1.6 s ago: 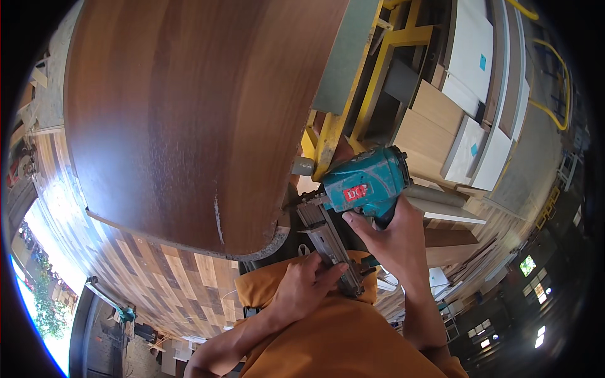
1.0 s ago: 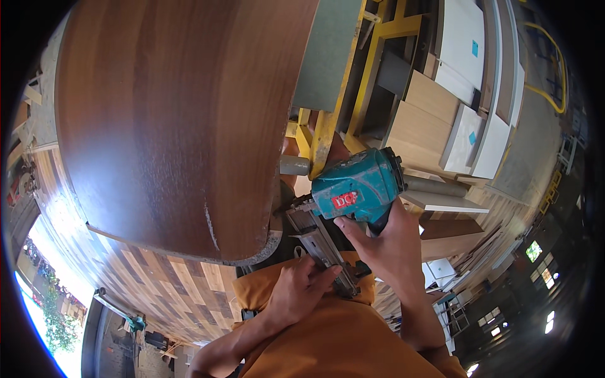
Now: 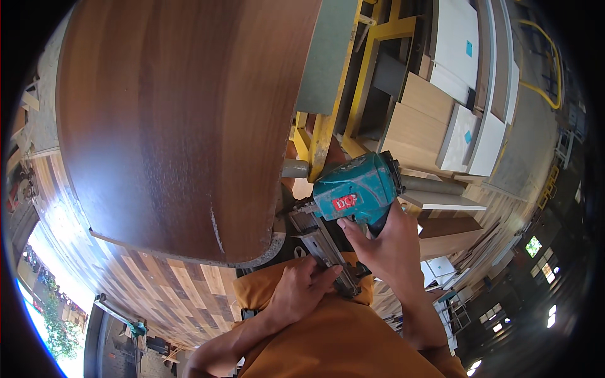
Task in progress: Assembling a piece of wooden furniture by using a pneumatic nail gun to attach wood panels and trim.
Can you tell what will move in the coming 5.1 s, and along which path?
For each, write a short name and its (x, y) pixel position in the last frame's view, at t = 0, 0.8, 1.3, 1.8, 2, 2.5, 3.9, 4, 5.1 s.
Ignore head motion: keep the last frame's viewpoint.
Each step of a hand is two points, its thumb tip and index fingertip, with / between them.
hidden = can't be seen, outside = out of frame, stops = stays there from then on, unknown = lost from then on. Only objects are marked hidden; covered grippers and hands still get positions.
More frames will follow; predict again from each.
teal pneumatic nail gun: (348, 202) (371, 201) (348, 193) (346, 184) (348, 185) (349, 187) (373, 172) (358, 170) (338, 155)
left hand: (339, 270)/(328, 269) (290, 238)/(269, 222) (337, 266)/(323, 248) (348, 265)/(332, 263) (348, 267)/(332, 263) (348, 268)/(336, 267) (289, 219)/(280, 214) (308, 236)/(295, 231) (366, 257)/(360, 259)
right hand: (343, 222)/(367, 202) (359, 220)/(376, 206) (342, 215)/(361, 200) (339, 207)/(359, 190) (340, 208)/(360, 193) (341, 211)/(364, 196) (361, 200)/(372, 182) (348, 199)/(361, 177) (344, 191)/(355, 167)

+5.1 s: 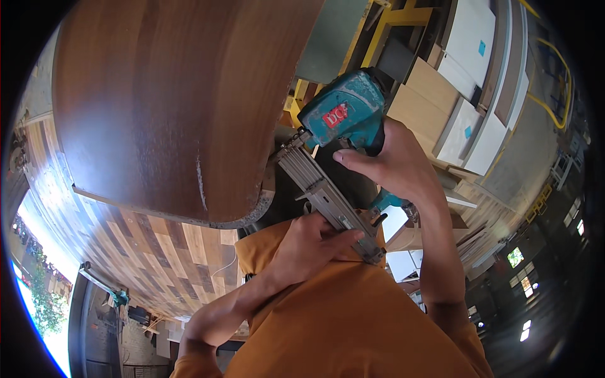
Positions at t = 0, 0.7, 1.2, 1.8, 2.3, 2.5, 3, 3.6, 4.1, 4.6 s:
teal pneumatic nail gun: (337, 123) (331, 131) (333, 131) (332, 136) (331, 137) (336, 137) (334, 137) (374, 149) (418, 151) (354, 144)
left hand: (357, 233)/(350, 235) (357, 237)/(352, 236) (357, 239)/(353, 236) (349, 236)/(344, 239) (347, 235)/(340, 239) (350, 235)/(342, 239) (351, 235)/(342, 240) (270, 193)/(257, 179) (282, 180)/(271, 170) (323, 239)/(305, 222)
right hand: (341, 159)/(354, 138) (338, 163)/(355, 141) (341, 160)/(354, 149) (345, 165)/(368, 144) (344, 167)/(367, 146) (345, 166)/(366, 146) (347, 166)/(368, 146) (365, 177)/(375, 160) (402, 167)/(407, 166) (344, 171)/(355, 149)

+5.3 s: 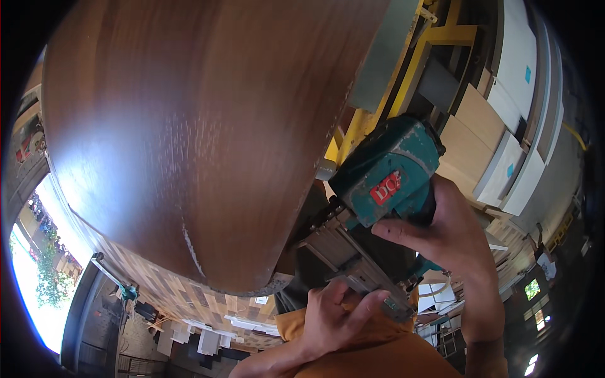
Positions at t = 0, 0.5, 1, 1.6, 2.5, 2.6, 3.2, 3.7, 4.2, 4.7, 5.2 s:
teal pneumatic nail gun: (385, 191) (392, 178) (381, 158) (357, 154) (356, 156) (356, 155) (349, 152) (341, 148) (336, 148) (337, 144) (336, 139)
left hand: (382, 293)/(366, 290) (394, 295)/(379, 291) (416, 275)/(411, 269) (415, 262)/(422, 252) (413, 259)/(416, 250) (414, 260)/(419, 251) (412, 257)/(415, 250) (416, 253)/(420, 244) (418, 250)/(424, 243) (420, 245)/(426, 235) (421, 242)/(429, 233)
right hand: (373, 232)/(389, 192) (385, 231)/(398, 196) (410, 208)/(416, 170) (397, 190)/(410, 158) (390, 194)/(399, 157) (390, 193)/(399, 155) (391, 190)/(406, 162) (387, 185)/(395, 153) (383, 183)/(394, 145) (382, 176)/(398, 142) (378, 172)/(392, 134)

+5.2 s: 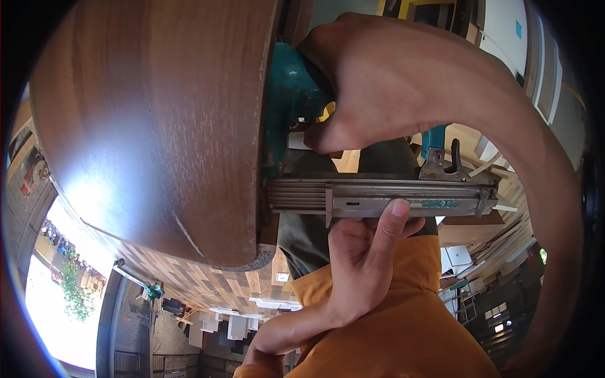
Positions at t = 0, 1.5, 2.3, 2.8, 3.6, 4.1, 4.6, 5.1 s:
teal pneumatic nail gun: (288, 109) (405, 136) (346, 129) (343, 132) (308, 121) (319, 120) (352, 130) (323, 138)
left hand: (395, 205)/(411, 196) (277, 236)/(265, 222) (376, 240)/(375, 232) (386, 240)/(386, 240) (382, 213)/(393, 206) (369, 268)/(344, 233) (285, 250)/(266, 227) (368, 270)/(348, 238)
right hand: (333, 134)/(351, 95) (409, 177)/(412, 157) (355, 161)/(368, 132) (366, 166)/(373, 122) (376, 141)/(385, 111) (359, 155)/(372, 123) (375, 159)/(389, 137) (357, 167)/(364, 122)

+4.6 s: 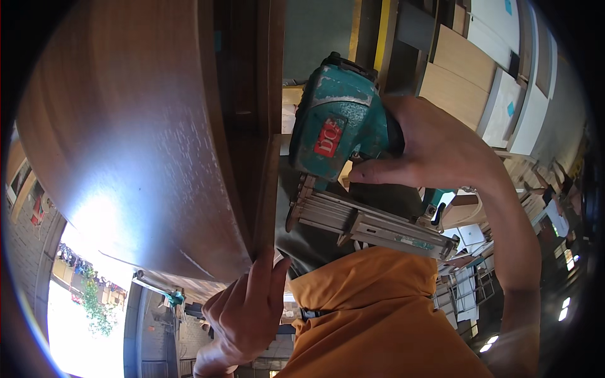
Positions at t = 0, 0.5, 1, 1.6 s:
teal pneumatic nail gun: (338, 142) (307, 157) (321, 151) (301, 156)
left hand: (285, 263)/(265, 245) (365, 275)/(344, 246) (388, 247)/(390, 233) (380, 245)/(385, 239)
right hand: (362, 171)/(377, 143) (342, 185)/(348, 135) (351, 177)/(355, 127) (341, 177)/(345, 128)

